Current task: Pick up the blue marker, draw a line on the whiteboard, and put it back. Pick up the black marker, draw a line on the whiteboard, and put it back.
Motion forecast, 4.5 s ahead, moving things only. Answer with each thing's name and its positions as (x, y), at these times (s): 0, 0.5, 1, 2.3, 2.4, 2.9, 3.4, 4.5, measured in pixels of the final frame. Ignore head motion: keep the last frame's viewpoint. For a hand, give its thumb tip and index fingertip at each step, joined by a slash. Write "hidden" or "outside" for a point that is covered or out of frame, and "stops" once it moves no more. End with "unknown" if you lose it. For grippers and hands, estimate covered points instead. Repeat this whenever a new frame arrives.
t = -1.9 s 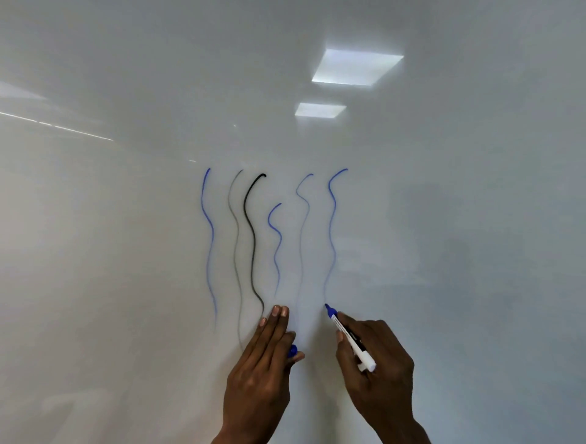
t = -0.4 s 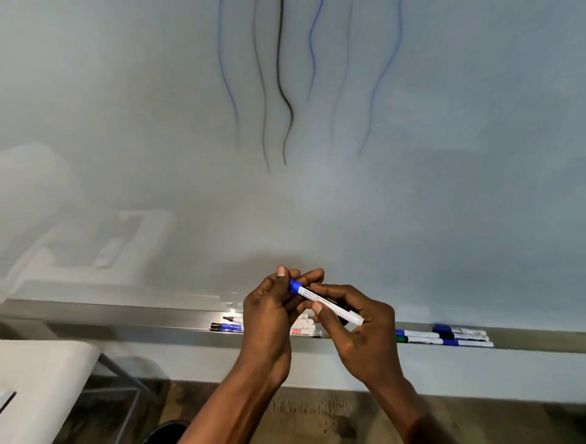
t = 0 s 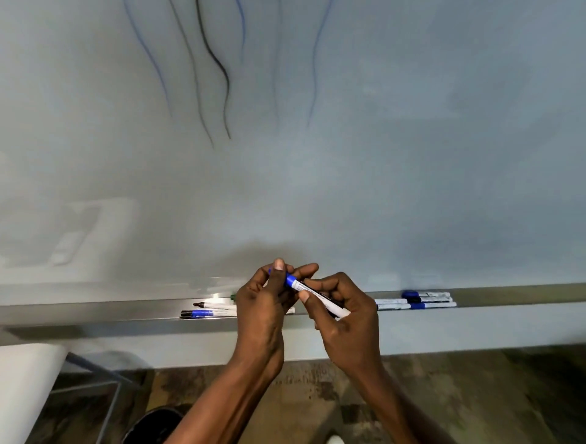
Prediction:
blue whiteboard marker: (316, 296) (339, 288) (358, 310) (376, 296) (375, 298) (365, 295) (380, 297) (380, 297)
black whiteboard marker: hidden hidden (267, 312) (267, 312) (267, 312) (267, 312) (267, 312) (281, 314)
left hand: (282, 263)/(293, 273) (328, 262)/(337, 275) (348, 287)/(353, 293) (355, 363)/(337, 308) (354, 363)/(337, 309) (340, 351)/(326, 309) (242, 349)/(224, 309) (232, 356)/(221, 311)
right hand: (304, 293)/(309, 287) (347, 292)/(347, 290) (363, 314)/(362, 310) (395, 303)/(389, 294) (394, 304)/(388, 294) (372, 302)/(370, 298) (296, 324)/(295, 308) (302, 311)/(298, 309)

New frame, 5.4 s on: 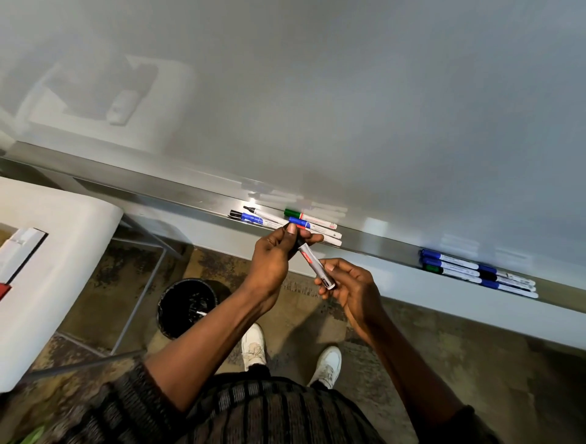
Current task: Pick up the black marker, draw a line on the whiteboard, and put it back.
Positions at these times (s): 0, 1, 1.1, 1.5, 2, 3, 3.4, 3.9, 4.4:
black whiteboard marker: (313, 262) (310, 254) (315, 256) (386, 141) hidden outside hidden hidden outside
left hand: (290, 227)/(305, 239) (217, 208)/(238, 215) (222, 202)/(245, 211) (223, 97)/(241, 86) outside outside outside outside outside
right hand: (329, 266)/(316, 265) (320, 266)/(313, 257) (324, 256)/(320, 245) (370, 148)/(376, 121) unknown

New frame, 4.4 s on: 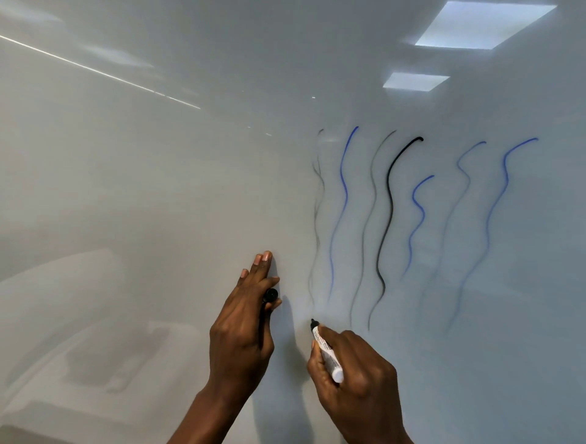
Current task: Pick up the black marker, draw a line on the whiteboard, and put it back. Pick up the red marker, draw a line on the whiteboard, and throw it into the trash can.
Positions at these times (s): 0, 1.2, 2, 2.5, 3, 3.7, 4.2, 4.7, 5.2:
black whiteboard marker: (327, 352) (403, 435) outside outside outside outside outside outside outside
left hand: (266, 300)/(274, 278) (369, 383)/(384, 392) outside outside outside outside outside outside outside
right hand: (322, 339)/(325, 328) outside/(412, 413) outside outside outside outside outside outside outside

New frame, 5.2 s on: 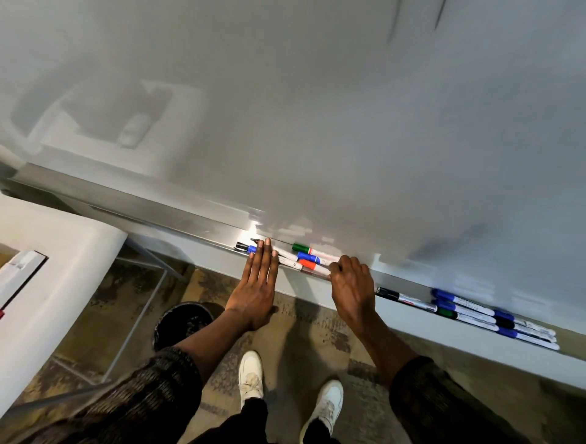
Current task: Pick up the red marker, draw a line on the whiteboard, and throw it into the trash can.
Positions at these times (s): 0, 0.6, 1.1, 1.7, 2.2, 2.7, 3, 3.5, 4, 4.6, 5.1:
red whiteboard marker: (319, 268) (321, 273) (304, 298) (298, 292) (354, 283) (537, 173) hidden hidden outside hidden (239, 6)
left hand: (283, 301)/(270, 252) (281, 299)/(272, 250) (282, 265)/(299, 269) (260, 257)/(279, 264) (232, 236)/(257, 240) (118, 15)/outside unknown
right hand: (334, 284)/(339, 272) (332, 280)/(334, 276) (317, 304)/(304, 299) (303, 301)/(296, 317) (365, 303)/(365, 300) outside/(582, 127) unknown

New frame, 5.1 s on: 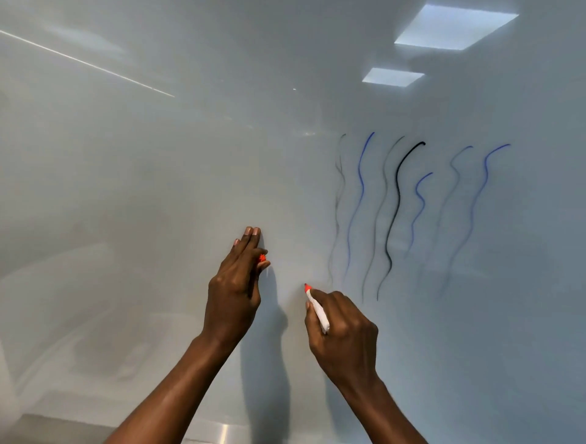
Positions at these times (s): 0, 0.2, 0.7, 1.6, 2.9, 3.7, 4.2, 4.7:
red whiteboard marker: (318, 308) (335, 317) (326, 385) outside outside outside outside hidden
left hand: (261, 265)/(258, 240) (254, 280)/(261, 275) (257, 365)/(281, 358) outside outside outside outside outside
right hand: (312, 304)/(311, 295) (329, 313)/(327, 304) (317, 383)/(313, 375) outside outside outside outside outside

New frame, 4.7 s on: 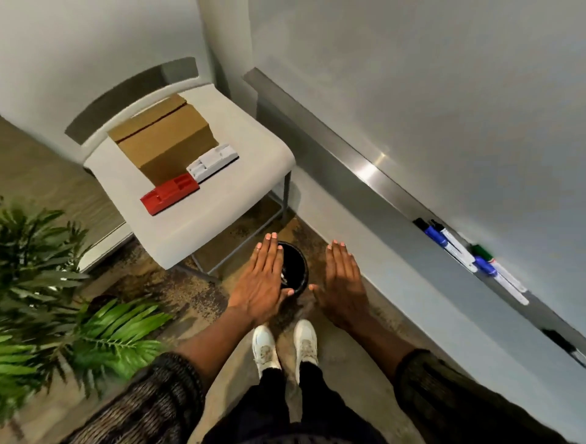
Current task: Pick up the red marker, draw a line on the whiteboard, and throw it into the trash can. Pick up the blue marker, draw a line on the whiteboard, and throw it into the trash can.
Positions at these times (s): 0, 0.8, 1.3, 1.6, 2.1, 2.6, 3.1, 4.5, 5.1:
blue whiteboard marker: (501, 280) (501, 280) (501, 280) (502, 279) (496, 283) (519, 295) (522, 293) (471, 267) (527, 284)
left hand: (296, 284)/(277, 242) (425, 308)/(433, 257) (469, 305)/(474, 251) (471, 304)/(471, 252) (459, 305)/(467, 255) (481, 301)/(485, 252) (517, 260)/(516, 270) (455, 248)/(471, 249) (417, 210)/(432, 211)
right hand: (312, 285)/(333, 250) (454, 314)/(490, 304) (519, 310)/(535, 301) (516, 303)/(529, 298) (521, 312)/(528, 304) (535, 322)/(538, 323) (526, 318)/(533, 317) (488, 272)/(472, 277) (538, 297)/(514, 290)

